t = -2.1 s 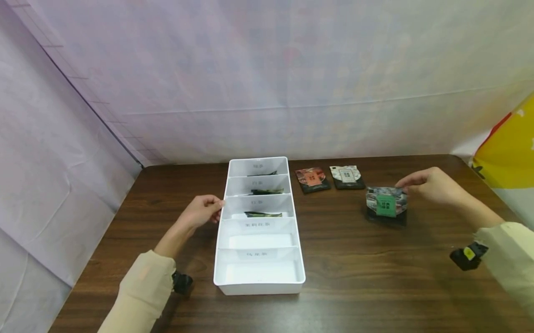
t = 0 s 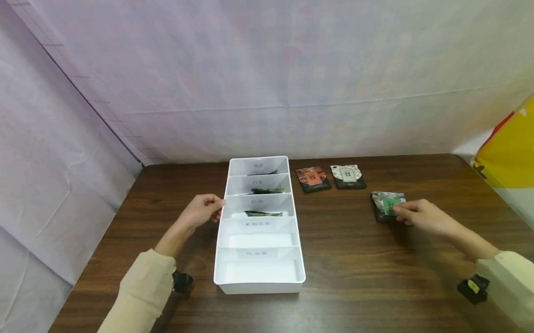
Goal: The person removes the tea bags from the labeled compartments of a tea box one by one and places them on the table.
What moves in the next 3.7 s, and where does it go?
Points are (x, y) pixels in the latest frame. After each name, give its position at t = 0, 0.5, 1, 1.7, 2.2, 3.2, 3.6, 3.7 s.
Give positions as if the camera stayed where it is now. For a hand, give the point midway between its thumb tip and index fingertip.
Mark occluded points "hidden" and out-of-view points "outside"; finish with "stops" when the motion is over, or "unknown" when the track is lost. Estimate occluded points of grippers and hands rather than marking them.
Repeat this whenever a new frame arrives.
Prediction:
grey tea bag with green label: (389, 205) (389, 192) (385, 181) (381, 175) (381, 175) (381, 183) (381, 183) hidden
right hand: (397, 207) (396, 192) (393, 181) (389, 174) (389, 173) (362, 164) (340, 164) (334, 164)

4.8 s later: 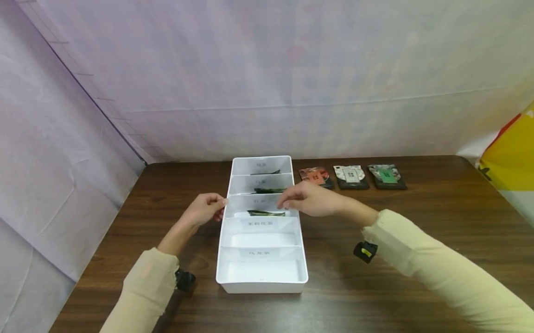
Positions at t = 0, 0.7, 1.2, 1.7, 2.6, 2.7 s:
red tea bag: (263, 212) (264, 214) (266, 212) (266, 214) (273, 208) (273, 206)
right hand: (288, 205) (282, 210) (286, 211) (290, 213) (296, 200) (297, 198)

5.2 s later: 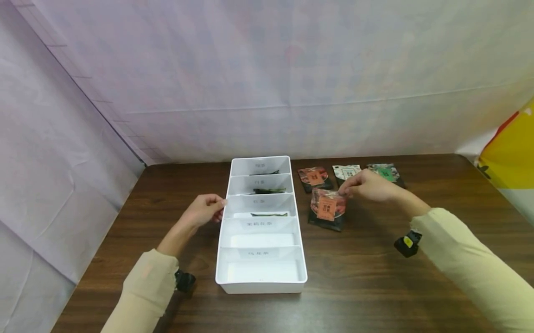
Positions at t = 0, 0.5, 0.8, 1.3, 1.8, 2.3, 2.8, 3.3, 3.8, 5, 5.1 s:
right hand: (348, 190) (342, 195) (342, 190) (335, 207) (333, 210) (333, 208) (334, 200) (335, 190) (321, 185) (286, 214) (287, 215)

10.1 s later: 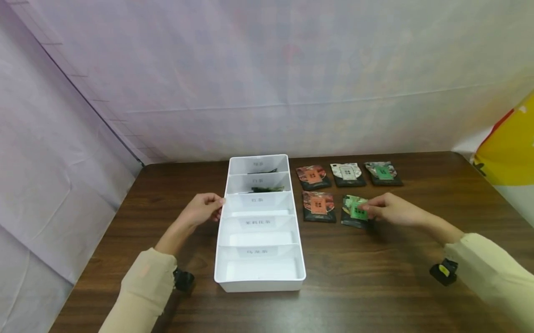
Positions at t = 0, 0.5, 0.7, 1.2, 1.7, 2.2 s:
right hand: (366, 207) (366, 208) (366, 206) (367, 203) (361, 188) (344, 176)

